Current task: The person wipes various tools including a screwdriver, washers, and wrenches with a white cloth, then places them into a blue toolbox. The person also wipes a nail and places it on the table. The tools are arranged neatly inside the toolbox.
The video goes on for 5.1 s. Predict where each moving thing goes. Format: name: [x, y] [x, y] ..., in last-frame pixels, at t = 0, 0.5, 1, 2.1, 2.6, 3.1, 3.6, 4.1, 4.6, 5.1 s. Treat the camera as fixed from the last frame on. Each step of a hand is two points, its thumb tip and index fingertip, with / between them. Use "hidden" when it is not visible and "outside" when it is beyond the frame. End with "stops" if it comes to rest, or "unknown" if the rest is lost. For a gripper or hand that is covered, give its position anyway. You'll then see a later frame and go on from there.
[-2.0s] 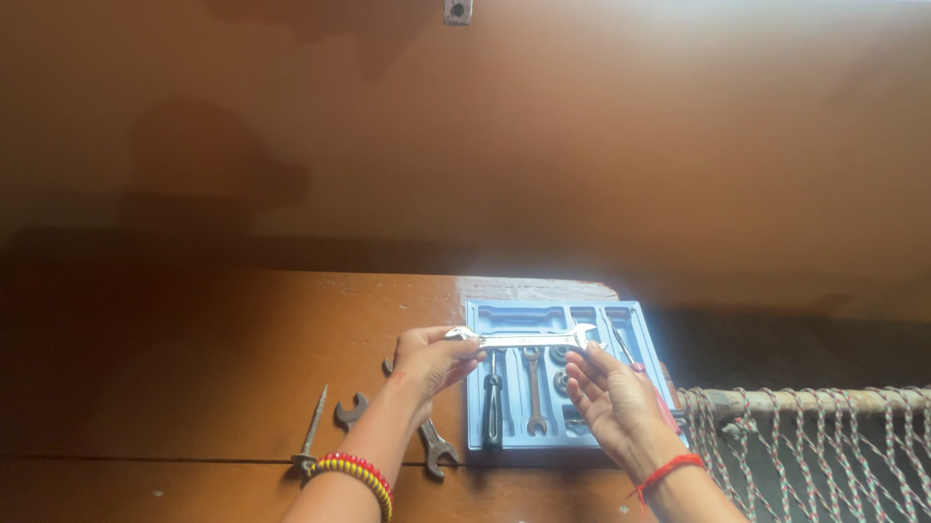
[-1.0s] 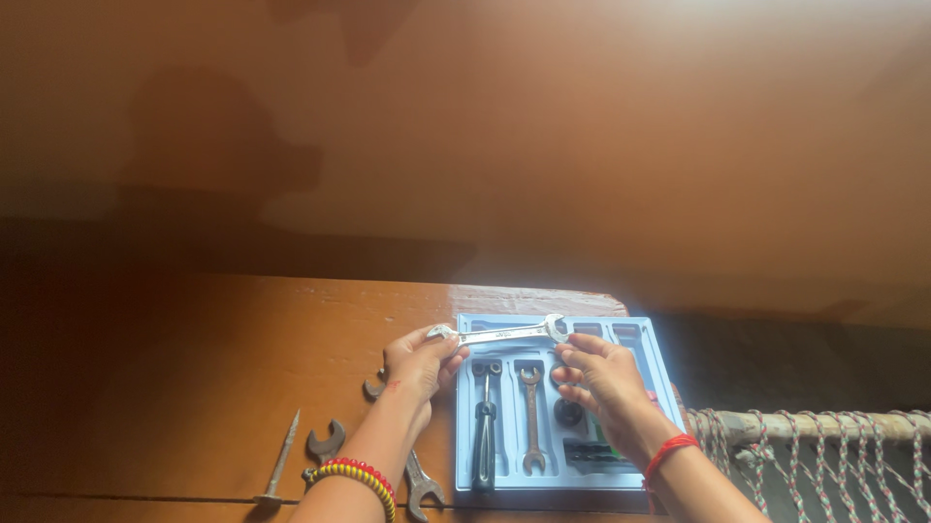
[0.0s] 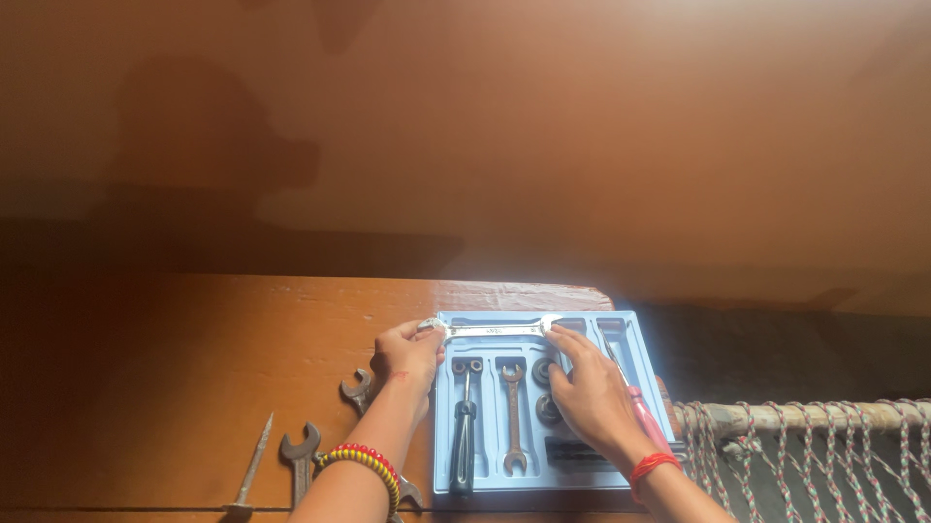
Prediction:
worn silver wrench: [381, 440] [381, 440] [381, 440] [381, 440] [384, 473] outside outside outside outside outside
left hand: [442, 333]/[436, 326] [430, 341]/[414, 327] [433, 412]/[398, 388] [420, 437]/[387, 422] [402, 455]/[398, 466] [403, 450]/[405, 467] [497, 520]/[516, 514] [479, 513]/[497, 499] [467, 460]/[485, 479] [459, 428]/[490, 461]
right hand: [554, 365]/[549, 331] [546, 367]/[555, 331] [513, 392]/[514, 365] [499, 472]/[505, 469] outside outside/[522, 513] outside/[531, 489] outside/[525, 503] outside/[507, 490] outside/[468, 503]

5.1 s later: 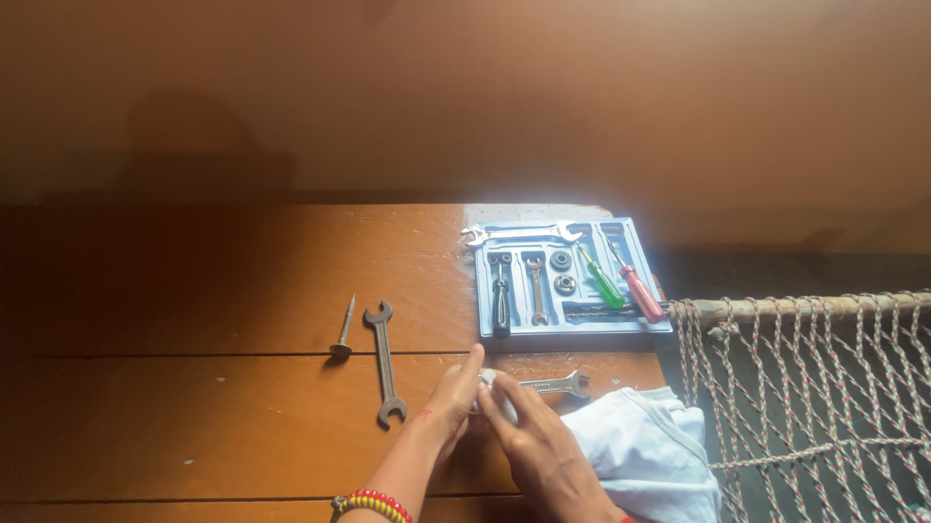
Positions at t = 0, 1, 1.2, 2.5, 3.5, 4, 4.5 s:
worn silver wrench: [529, 386] [537, 383] [536, 376] [538, 384] [546, 374] stops
white cloth: [640, 450] [673, 452] [676, 455] [676, 458] [683, 454] [651, 444] [686, 458]
left hand: [477, 341]/[505, 370] [493, 368]/[509, 376] [492, 359]/[510, 370] [498, 386]/[500, 371] [505, 372]/[509, 357] [505, 359]/[506, 357] [505, 378]/[503, 362]
right hand: [518, 432]/[488, 386] [596, 422]/[573, 375] [599, 406]/[586, 365] [588, 413]/[574, 378] [606, 414]/[594, 363] [548, 415]/[533, 358] [607, 423]/[606, 360]

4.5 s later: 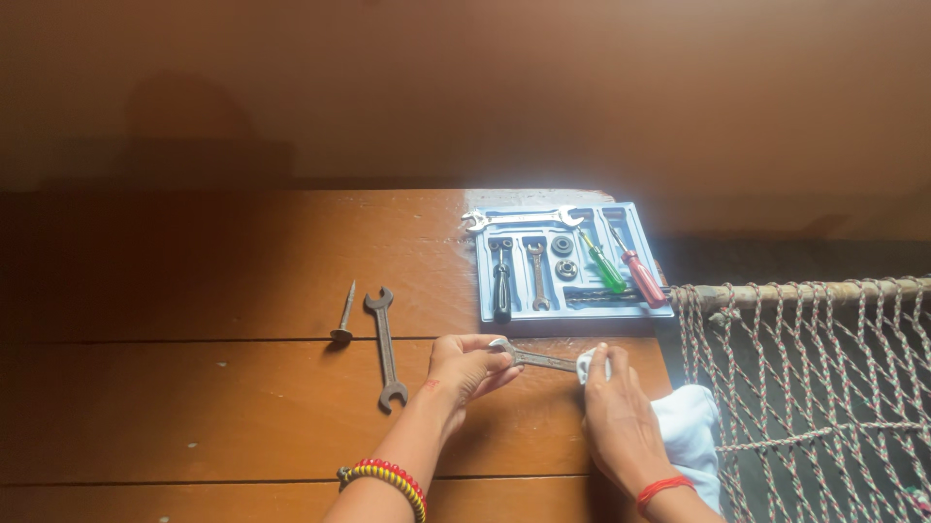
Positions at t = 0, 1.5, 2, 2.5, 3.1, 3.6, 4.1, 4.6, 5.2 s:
worn silver wrench: [547, 360] [527, 273] [526, 236] [523, 228] [523, 232] [524, 227] [521, 212] stops
dark grey wrench: [386, 349] [386, 349] [386, 349] [386, 349] [386, 349] [386, 349] [386, 349] [384, 337] [383, 322]
white cloth: [682, 436] [557, 433] [557, 433] [557, 433] [557, 433] [557, 433] [557, 433] [557, 433] [621, 418]
left hand: [506, 360]/[504, 345] [479, 298]/[480, 288] [481, 269]/[478, 256] [475, 260]/[461, 245] [471, 260]/[459, 245] [468, 262]/[457, 248] [455, 266]/[449, 261] [431, 311]/[421, 318] [403, 378]/[387, 356]
right hand: [605, 403]/[604, 342] [593, 303]/[586, 299] [591, 255]/[581, 266] [581, 247]/[575, 257] [578, 252]/[576, 261] [578, 255]/[576, 257] [559, 250]/[558, 249] [503, 309]/[501, 303] [468, 409]/[483, 383]

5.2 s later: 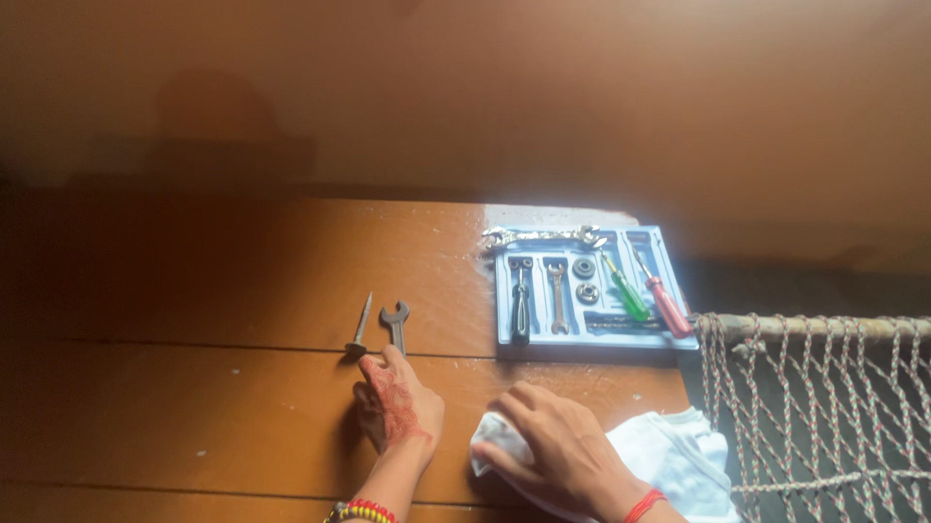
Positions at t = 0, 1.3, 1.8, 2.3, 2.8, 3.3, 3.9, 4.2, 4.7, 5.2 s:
dark grey wrench: [399, 349] [497, 485] [555, 480] [565, 467] [560, 446] [562, 435] [573, 446] [580, 462] [599, 455] [601, 451]
white cloth: [647, 462] [695, 482] [683, 482] [675, 479] [674, 477] [687, 481] [713, 498] [714, 500] [721, 489] [687, 487]
left hand: [415, 400]/[400, 376] [460, 414]/[474, 420] [497, 380]/[538, 406] [476, 358]/[530, 404] [492, 370]/[520, 400] [508, 405]/[517, 394] [510, 393]/[516, 379] [513, 362]/[520, 363] [522, 369]/[525, 349] [540, 436]/[553, 400]
right hand: [485, 447]/[502, 419] [589, 432]/[574, 396] [564, 448]/[550, 398] [558, 458]/[540, 400] [564, 459]/[545, 401] [589, 454]/[567, 398] [629, 444]/[626, 383] [628, 454]/[617, 395] [644, 429]/[640, 376] [581, 470]/[546, 412]

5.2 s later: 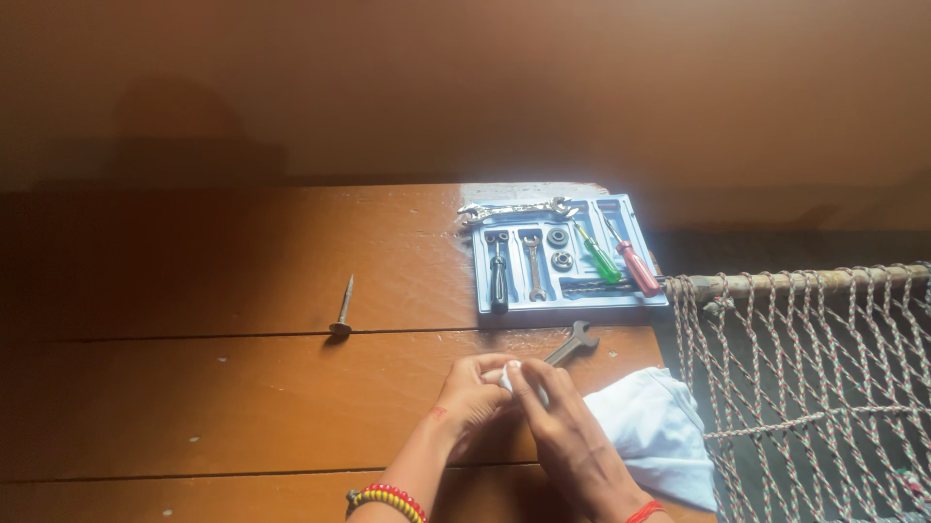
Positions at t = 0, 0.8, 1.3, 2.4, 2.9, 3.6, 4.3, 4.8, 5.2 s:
dark grey wrench: [550, 365] [539, 356] [527, 352] [529, 346] [526, 352] [515, 315] [511, 267] [524, 244] [519, 227]
white cloth: [649, 429] [646, 416] [647, 422] [665, 422] [663, 422] [668, 436] [555, 419] stops
left hand: [514, 394]/[526, 362] [503, 346]/[510, 355] [498, 346]/[502, 349] [496, 347]/[501, 342] [489, 349]/[495, 347] [465, 318]/[473, 313] [461, 292]/[469, 290] [477, 273]/[485, 269] [480, 271]/[471, 260]
right hand: [551, 417]/[516, 365] [566, 393]/[534, 337] [560, 392]/[546, 345] [592, 388]/[579, 334] [595, 406]/[574, 347] [586, 440]/[570, 415] [556, 357]/[569, 322] [582, 296]/[582, 260] [574, 272]/[579, 241]

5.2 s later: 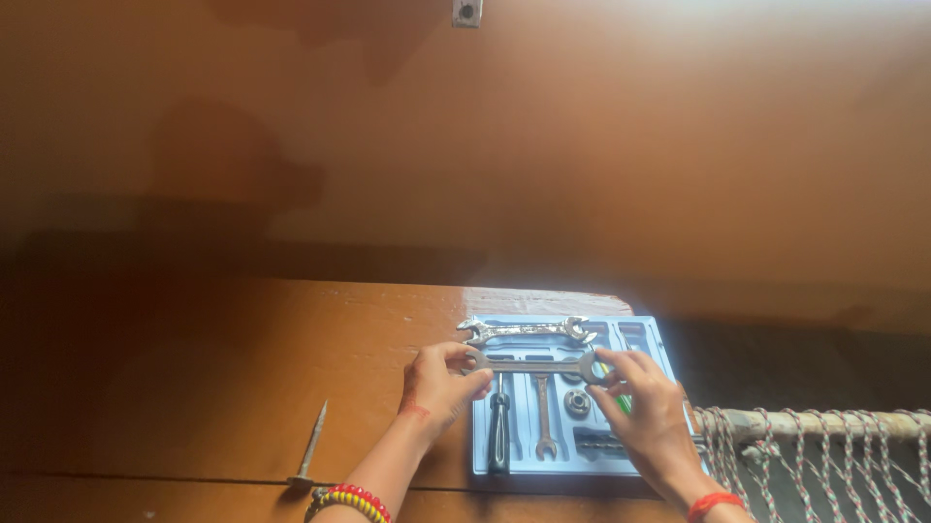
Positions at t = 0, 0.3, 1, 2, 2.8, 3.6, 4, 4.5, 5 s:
dark grey wrench: [535, 366] [527, 342] [542, 328] [527, 333] [522, 332] [512, 324] stops
long metal nail: [311, 443] [311, 443] [311, 443] [311, 443] [311, 443] [311, 443] [311, 443] [319, 429] [427, 513]
left hand: [486, 377]/[476, 359] [478, 354]/[475, 344] [489, 334]/[488, 327] [480, 331]/[462, 313] [459, 312]/[454, 324] [385, 415]/[377, 368] [340, 428]/[342, 391] [353, 434]/[333, 428] [438, 457]/[432, 441]
right hand: [593, 390]/[599, 353] [579, 347]/[576, 336] [601, 328]/[601, 308] [580, 335]/[588, 310] [579, 347]/[576, 303] [528, 398]/[518, 380] [511, 458]/[510, 453] outside outside/[552, 508]

